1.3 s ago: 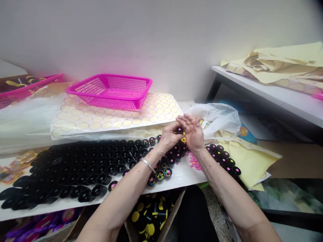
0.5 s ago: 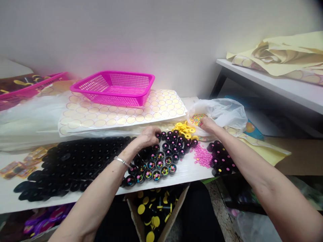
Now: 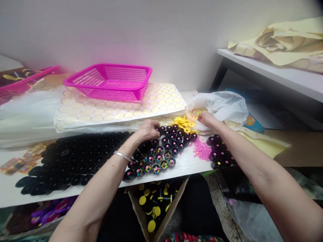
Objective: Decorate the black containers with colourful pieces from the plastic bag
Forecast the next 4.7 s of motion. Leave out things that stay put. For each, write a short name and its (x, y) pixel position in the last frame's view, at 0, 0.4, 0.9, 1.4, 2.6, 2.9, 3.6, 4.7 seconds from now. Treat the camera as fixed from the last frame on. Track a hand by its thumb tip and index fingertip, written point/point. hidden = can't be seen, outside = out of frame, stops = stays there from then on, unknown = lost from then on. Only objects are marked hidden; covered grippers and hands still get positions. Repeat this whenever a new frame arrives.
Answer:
small pink scoop cap: (200, 118) (199, 118) (199, 119) hidden (171, 132) (168, 134) (160, 141) (159, 138)
round black container: hidden hidden hidden hidden hidden outside (92, 217) (108, 177)
left hand: (159, 134)/(160, 131) (161, 136)/(162, 134) (160, 137)/(162, 135) (161, 133)/(159, 129) (121, 235)/(125, 229) (90, 239)/(89, 237) (89, 214)/(81, 224) (117, 178)/(105, 173)
right hand: (201, 121)/(200, 121) (200, 121)/(199, 121) (200, 121)/(199, 121) (198, 120)/(196, 120) (170, 133)/(168, 128) unknown

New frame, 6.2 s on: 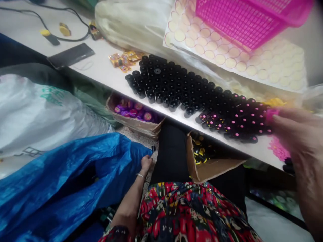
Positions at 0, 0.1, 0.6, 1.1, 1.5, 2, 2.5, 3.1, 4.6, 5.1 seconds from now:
small pink scoop cap: (272, 116) (264, 122) (236, 148) (218, 164) (218, 167) (222, 171) (225, 171) (223, 173) hidden (322, 102)
round black container: (153, 148) (153, 148) (152, 147) (150, 146) (138, 133) (153, 122) (178, 119) (186, 121) (191, 108) (193, 109)

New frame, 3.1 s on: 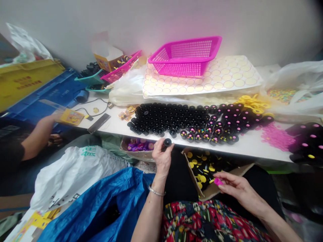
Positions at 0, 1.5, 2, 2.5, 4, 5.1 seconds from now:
small pink scoop cap: (218, 182) hidden (284, 86) (287, 95) (223, 106) (276, 119)
round black container: (167, 143) (173, 131) stops
left hand: (174, 145)/(168, 139) (171, 135)/(163, 133) unknown
right hand: (219, 185)/(212, 177) (267, 99)/(269, 98) (278, 89)/(283, 87) (283, 98)/(286, 95) (223, 110)/(223, 108) (275, 123)/(280, 118)

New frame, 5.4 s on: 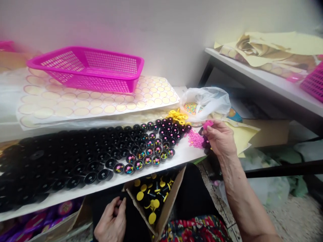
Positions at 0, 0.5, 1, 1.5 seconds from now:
small pink scoop cap: (208, 125) (200, 125) (151, 138) (144, 142)
right hand: (207, 128)/(209, 122) (198, 128)/(200, 123) (153, 142)/(150, 140) (148, 143)/(148, 145)

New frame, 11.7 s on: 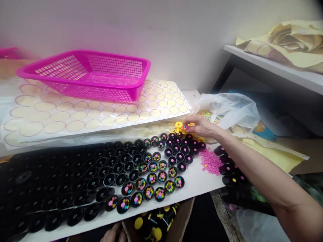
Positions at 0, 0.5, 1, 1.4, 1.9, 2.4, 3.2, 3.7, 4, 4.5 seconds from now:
small pink scoop cap: (189, 126) (197, 122) (203, 120) (208, 118) (182, 136) (188, 132) (199, 125) (201, 123) (203, 122) (204, 121)
right hand: (186, 130)/(185, 130) (179, 134)/(179, 136) (208, 120)/(207, 121) (205, 121)/(207, 119) (183, 140)/(180, 140) (179, 139)/(177, 142) (197, 128)/(196, 127) (200, 127)/(199, 125) (202, 124)/(201, 123) (202, 123)/(202, 122)

